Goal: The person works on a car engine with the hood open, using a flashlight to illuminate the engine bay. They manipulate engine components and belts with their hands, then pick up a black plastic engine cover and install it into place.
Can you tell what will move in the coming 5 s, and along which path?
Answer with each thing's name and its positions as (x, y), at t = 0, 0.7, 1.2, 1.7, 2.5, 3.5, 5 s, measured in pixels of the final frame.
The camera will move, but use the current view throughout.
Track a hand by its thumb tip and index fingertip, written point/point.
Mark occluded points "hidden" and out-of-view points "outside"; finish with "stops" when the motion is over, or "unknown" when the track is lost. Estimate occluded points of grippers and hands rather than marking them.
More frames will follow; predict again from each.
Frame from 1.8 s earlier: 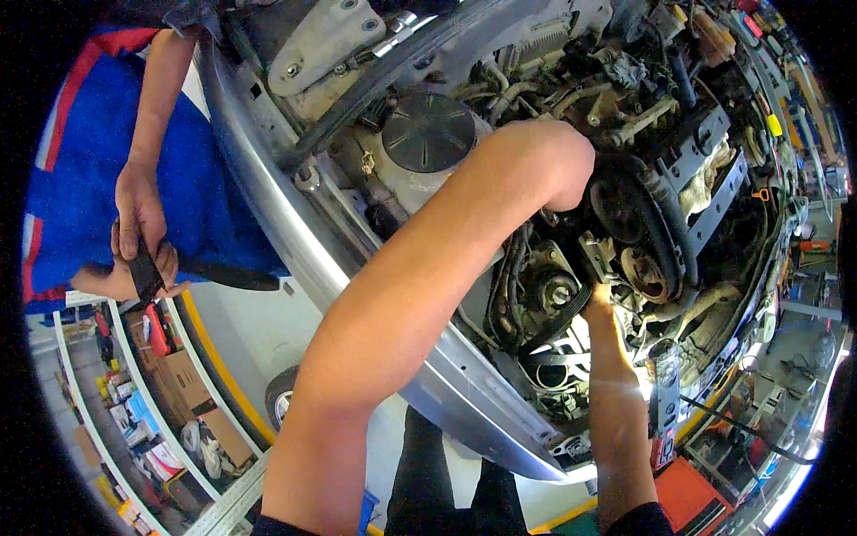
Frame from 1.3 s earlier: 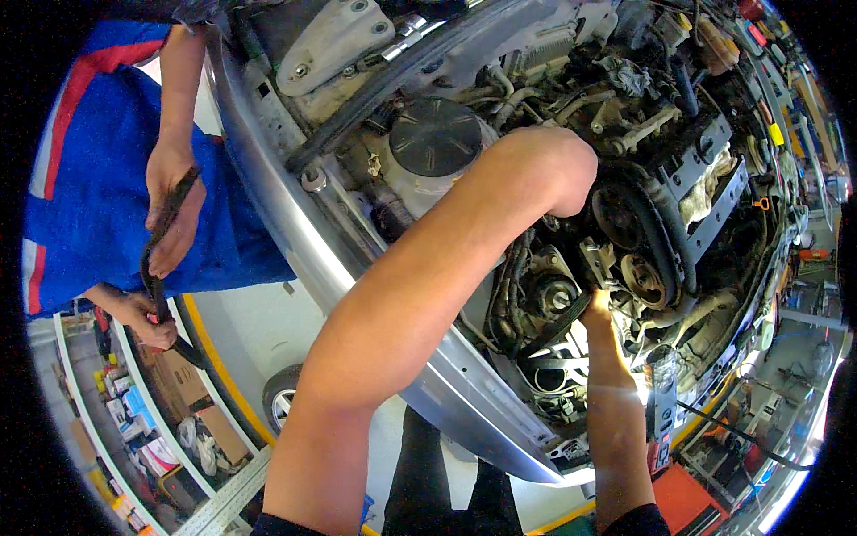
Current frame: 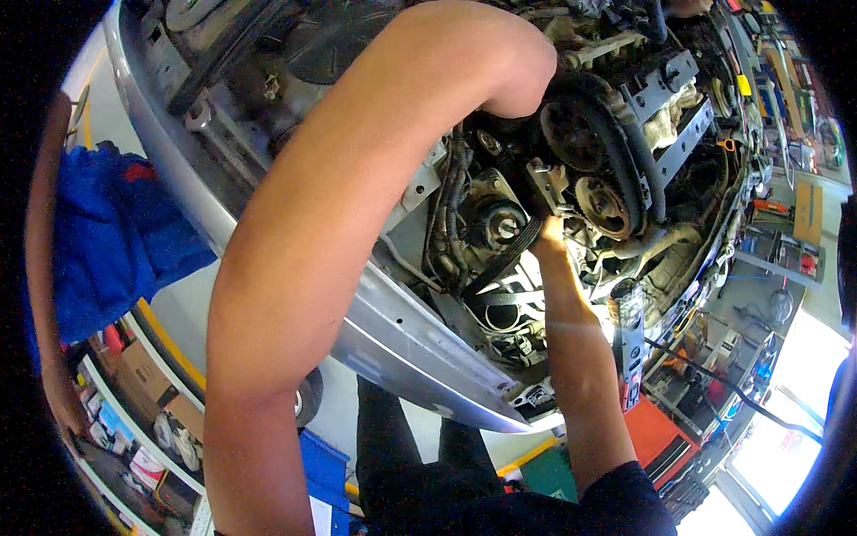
black ribbed drive belt: (506, 259) (514, 260) (523, 264) (507, 262) (494, 250) (498, 254) (499, 269)
left hand: (497, 92)/(486, 95) (515, 106)/(510, 102) (542, 113)/(542, 108) (520, 117)/(511, 118) outside outside outside
right hand: (533, 202)/(529, 188) (528, 222)/(537, 197) (548, 209)/(542, 203) (546, 201)/(535, 187) (533, 201)/(525, 194) (539, 207)/(535, 204) (533, 223)/(532, 219)

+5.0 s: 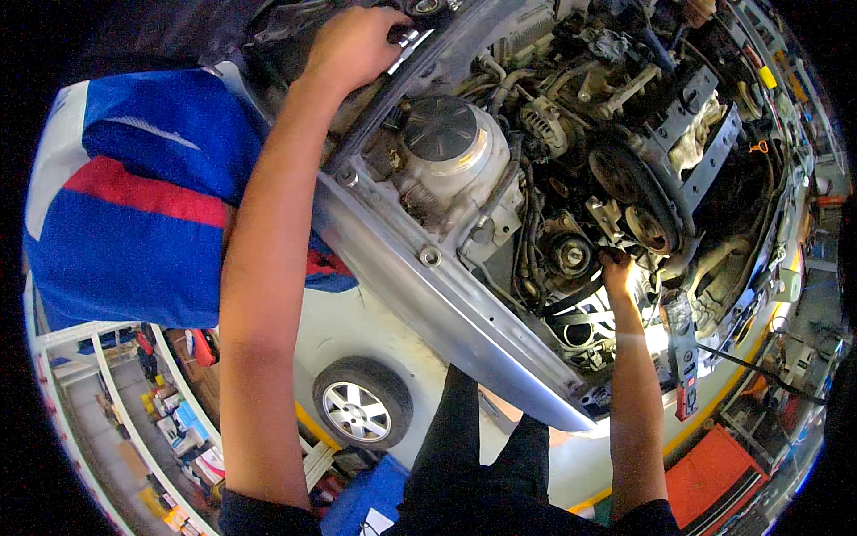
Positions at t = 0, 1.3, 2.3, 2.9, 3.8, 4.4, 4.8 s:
black ribbed drive belt: (576, 296) (584, 288) hidden (456, 305) (509, 318) (508, 315) (557, 293)
left hand: (397, 47)/(401, 22) (617, 185)/(608, 165) (623, 198)/(621, 189) (609, 193)/(609, 188) (606, 194)/(606, 186) (607, 197)/(608, 190) (600, 202)/(600, 192)
right hand: (602, 253)/(601, 250) (622, 252)/(625, 240) (552, 196)/(551, 191) (89, 171)/(95, 158) unknown

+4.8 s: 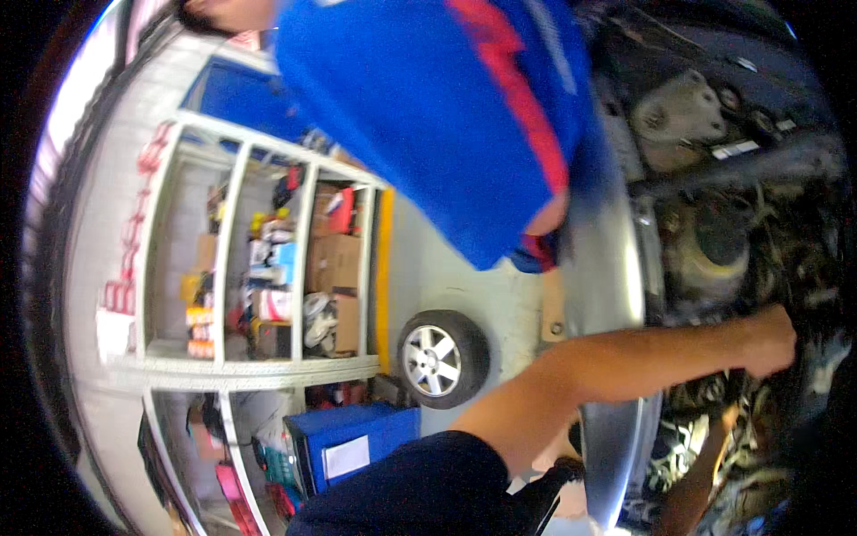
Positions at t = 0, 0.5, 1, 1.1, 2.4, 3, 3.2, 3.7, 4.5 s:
black ribbed drive belt: (678, 406) (679, 404) (685, 410) (685, 412) (665, 389) (668, 397) (675, 400) (679, 403) (679, 408)
right hand: (492, 52)/(476, 32) (721, 378)/(723, 371) (735, 380)/(733, 373) (730, 386)/(733, 376) (695, 393)/(703, 388) (712, 376)/(716, 372) (727, 373)/(726, 366) (732, 376)/(730, 366) (729, 392)/(728, 389)

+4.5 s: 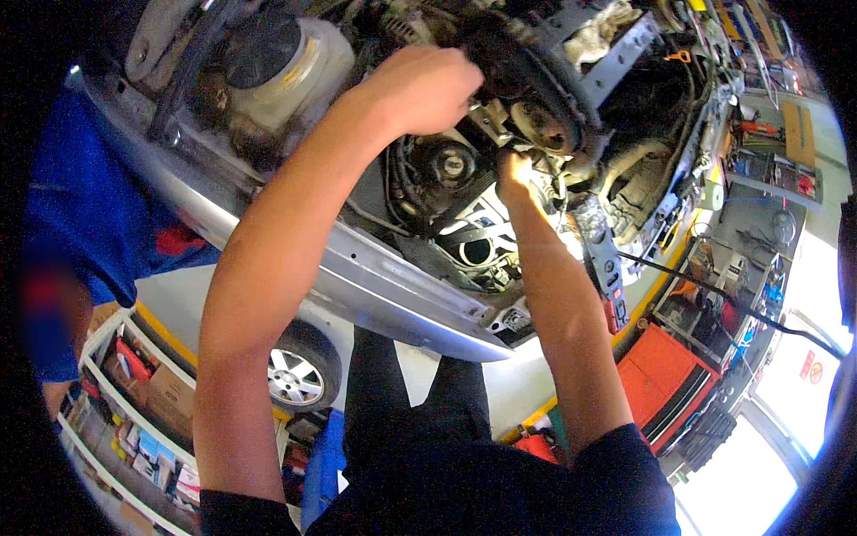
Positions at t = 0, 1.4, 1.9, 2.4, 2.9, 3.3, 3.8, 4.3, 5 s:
ratchet wrench with black grip: hidden hidden (673, 163) (684, 188) (676, 192) (632, 361) (567, 362) (583, 299) (513, 177)
small dark socket: hidden (460, 263) (447, 278) (441, 278) (442, 288) (464, 279) hidden hidden hidden
left hand: (456, 101)/(450, 93) (477, 261)/(465, 241) (457, 272)/(451, 269) (453, 275)/(442, 270) (455, 280)/(446, 274) (474, 276)/(464, 271) (478, 194)/(485, 157) (477, 211)/(475, 204) (509, 183)/(503, 163)
right hand: (501, 148)/(498, 148) (692, 211)/(692, 207) (685, 153)/(681, 160) (704, 161)/(694, 163) (703, 175)/(693, 175) (657, 327)/(641, 327) (560, 372)/(555, 371) (578, 329)/(577, 297) (536, 182)/(523, 178)

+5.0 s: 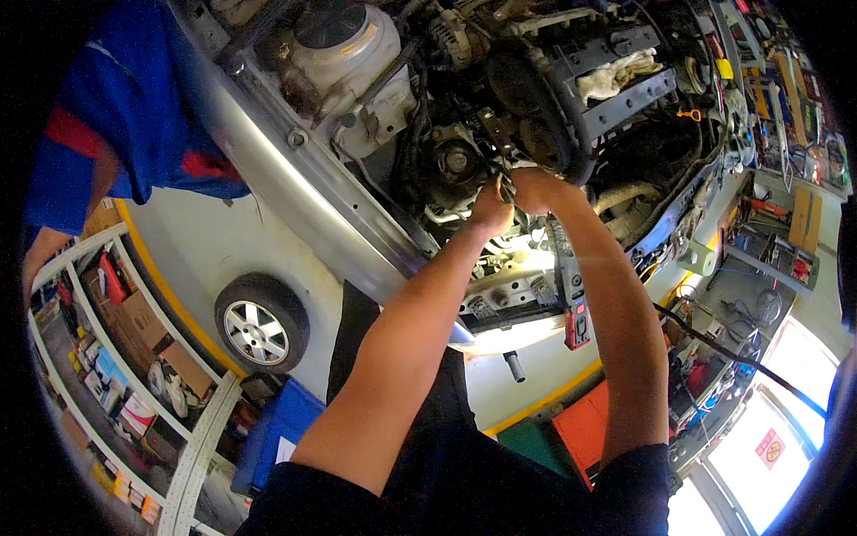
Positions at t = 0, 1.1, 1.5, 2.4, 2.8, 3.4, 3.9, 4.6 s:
black and red work light: (570, 288) (570, 288) (570, 288) (570, 288) (570, 288) (570, 288) (571, 266) (564, 259)
ratchet wrench with black grip: (512, 188) hidden hidden hidden hidden (520, 181) (492, 179) hidden
left hand: (507, 194)/(507, 176) (508, 164)/(515, 165) (517, 178)/(515, 165) (516, 174)/(518, 166) (525, 165)/(508, 163) (518, 163)/(527, 168) (521, 189)/(493, 175) (523, 191)/(510, 187)
right hand: (530, 196)/(520, 192) (508, 172)/(516, 175) (526, 200)/(528, 198) (525, 217)/(521, 213) (531, 218)/(529, 222) (565, 208)/(566, 196) (582, 305)/(595, 289) (562, 314)/(591, 293)

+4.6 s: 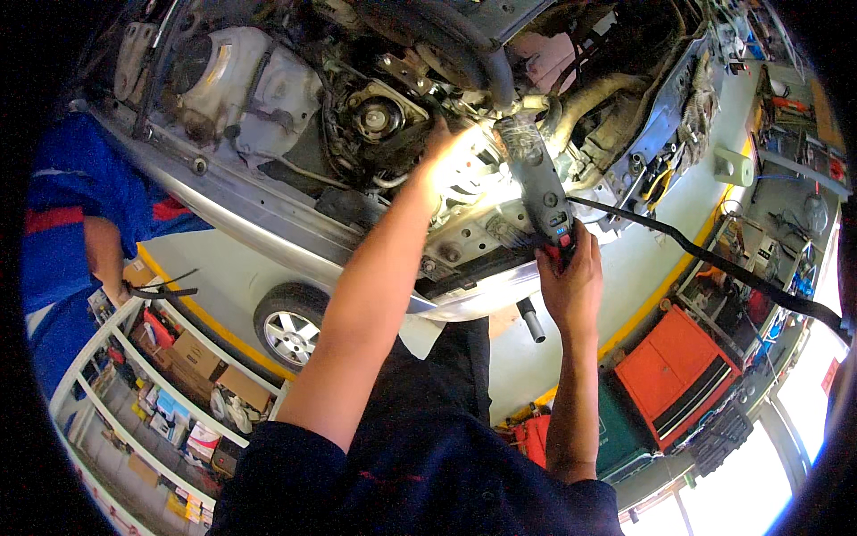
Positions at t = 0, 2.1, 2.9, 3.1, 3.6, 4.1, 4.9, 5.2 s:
black and red work light: (540, 188) (539, 186) (483, 169) (387, 80) (381, 77) (374, 68) (385, 51) (385, 51)
ratchet wrench with black grip: hidden (430, 104) hidden hidden hidden hidden (447, 114) (447, 109)
left hand: (476, 125)/(466, 127) (458, 106)/(462, 113) (479, 114)/(466, 114) (485, 108)/(471, 108) (469, 98)/(458, 94) (463, 90)/(460, 98) (487, 139)/(438, 120) (488, 126)/(453, 112)
right hand: (546, 255)/(578, 221) (543, 249)/(572, 219) (507, 245)/(533, 196) (424, 94)/(431, 60) (391, 37)/(381, 27) (369, 29)/outside (491, 200)/(503, 173) (487, 201)/(506, 175)

